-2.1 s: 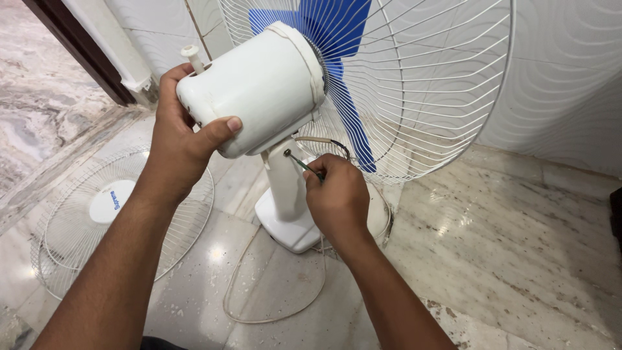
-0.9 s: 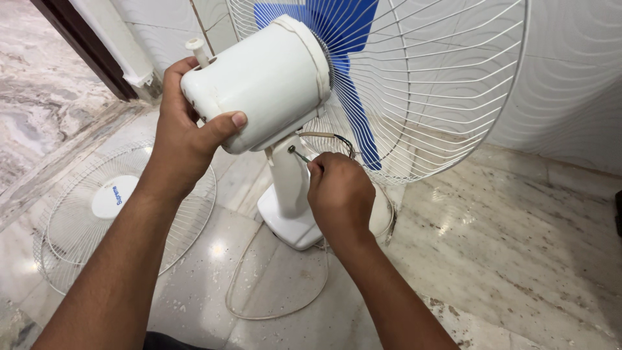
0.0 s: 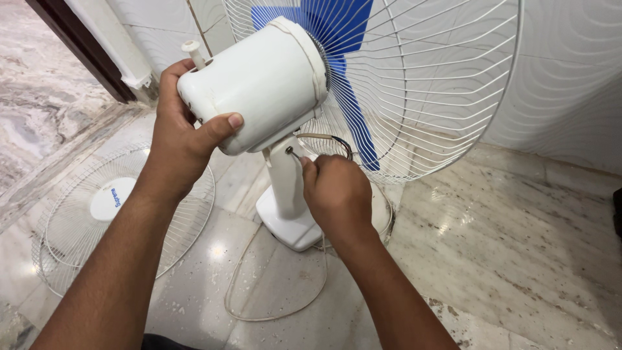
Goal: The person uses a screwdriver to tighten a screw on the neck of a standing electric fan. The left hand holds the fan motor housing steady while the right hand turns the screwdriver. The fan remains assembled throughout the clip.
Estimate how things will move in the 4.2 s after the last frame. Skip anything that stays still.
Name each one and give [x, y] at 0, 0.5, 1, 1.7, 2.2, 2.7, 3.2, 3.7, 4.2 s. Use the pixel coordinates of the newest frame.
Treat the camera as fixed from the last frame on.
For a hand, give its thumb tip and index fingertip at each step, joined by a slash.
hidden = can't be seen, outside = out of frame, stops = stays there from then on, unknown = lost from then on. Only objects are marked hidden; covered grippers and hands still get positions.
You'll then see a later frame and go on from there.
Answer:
green-handled screwdriver: [300, 159] [306, 161] [312, 169] [317, 170] [322, 166] [311, 164] [320, 164] [312, 163] [320, 164]
right hand: [305, 160]/[315, 182] [308, 166]/[314, 175] [310, 175]/[309, 159] [329, 179]/[313, 172] [324, 176]/[316, 160] [320, 166]/[317, 172] [316, 168]/[318, 155] [326, 161]/[315, 156] [316, 168]/[319, 153]

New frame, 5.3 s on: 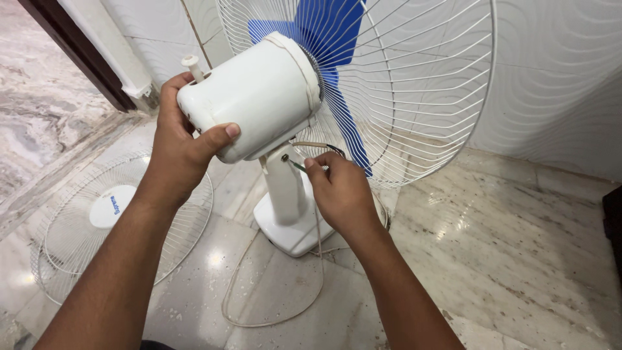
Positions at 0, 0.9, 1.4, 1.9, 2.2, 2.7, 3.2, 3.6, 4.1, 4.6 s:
green-handled screwdriver: [303, 169] [302, 167] [306, 171] [308, 168] [312, 173] [317, 175] [314, 174] [313, 174] [319, 171] [318, 174]
right hand: [310, 163]/[313, 171] [305, 170]/[315, 172] [317, 172]/[307, 171] [312, 168]/[314, 163] [326, 168]/[316, 173] [320, 184]/[321, 171] [322, 163]/[320, 174] [324, 171]/[316, 174] [323, 168]/[324, 167] [331, 167]/[322, 190]

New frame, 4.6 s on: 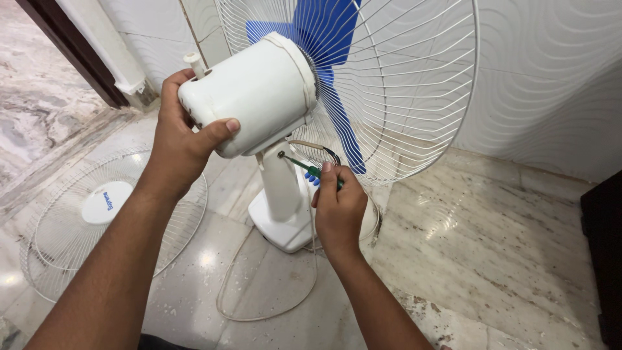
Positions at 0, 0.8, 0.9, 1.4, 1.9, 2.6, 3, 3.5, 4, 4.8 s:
right hand: [327, 164]/[317, 186] [324, 172]/[314, 182] [323, 172]/[315, 180] [318, 184]/[319, 179] [319, 181]/[317, 180] [320, 176]/[317, 175] [325, 174]/[322, 174] [322, 176]/[329, 163] [328, 170]/[322, 165] [329, 174]/[327, 165]

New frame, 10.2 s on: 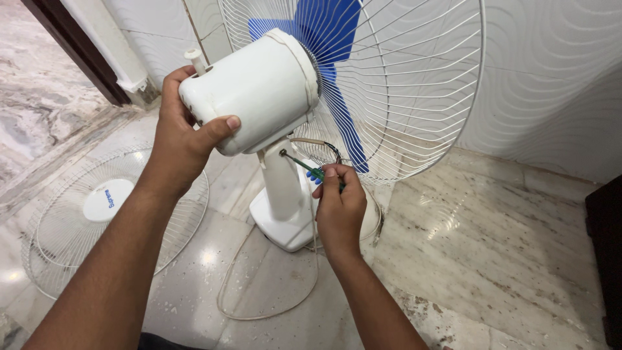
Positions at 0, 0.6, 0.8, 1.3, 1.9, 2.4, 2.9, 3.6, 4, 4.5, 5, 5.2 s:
green-handled screwdriver: [315, 172] [316, 173] [314, 172] [314, 178] [291, 216] [282, 195] [281, 190] [311, 208] [302, 203] [318, 179] stops
white electric fan with blue blades: [285, 104] [286, 104] [286, 104] [284, 104] [286, 105] [281, 98] [267, 95] [266, 98] [261, 106] [271, 104] stops
left hand: [234, 121]/[198, 70] [235, 119]/[198, 70] [236, 121]/[199, 70] [234, 121]/[198, 70] [242, 123]/[203, 67] [235, 118]/[197, 63] [240, 123]/[199, 64] [239, 125]/[198, 67] [239, 128]/[197, 73] stops
right hand: [331, 170]/[320, 171] [330, 169]/[322, 175] [327, 170]/[328, 166] [330, 185]/[328, 176] [290, 170]/[293, 174] [287, 142]/[285, 167] [282, 147]/[281, 166] [283, 157]/[296, 163] [309, 203]/[309, 201] [331, 183]/[330, 182] [337, 179]/[332, 179] [335, 184]/[332, 184]

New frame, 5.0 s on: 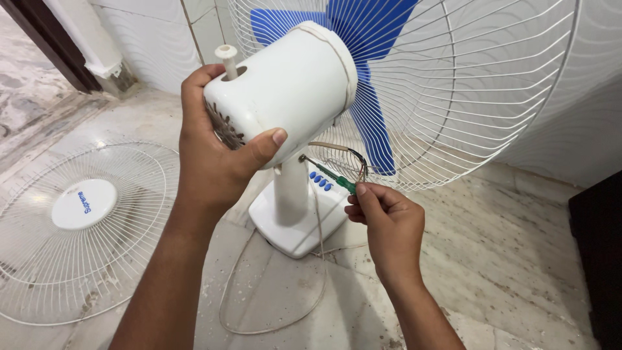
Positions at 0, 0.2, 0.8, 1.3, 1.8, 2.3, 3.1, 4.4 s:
green-handled screwdriver: [342, 182] [341, 184] [329, 196] [338, 193] [339, 189] [337, 189] [335, 188] [338, 178]
right hand: [363, 187]/[355, 186] [360, 192]/[353, 191] [343, 207]/[333, 213] [356, 197]/[347, 205] [356, 197]/[345, 202] [354, 195]/[345, 203] [351, 196]/[343, 198] [358, 181]/[344, 183]

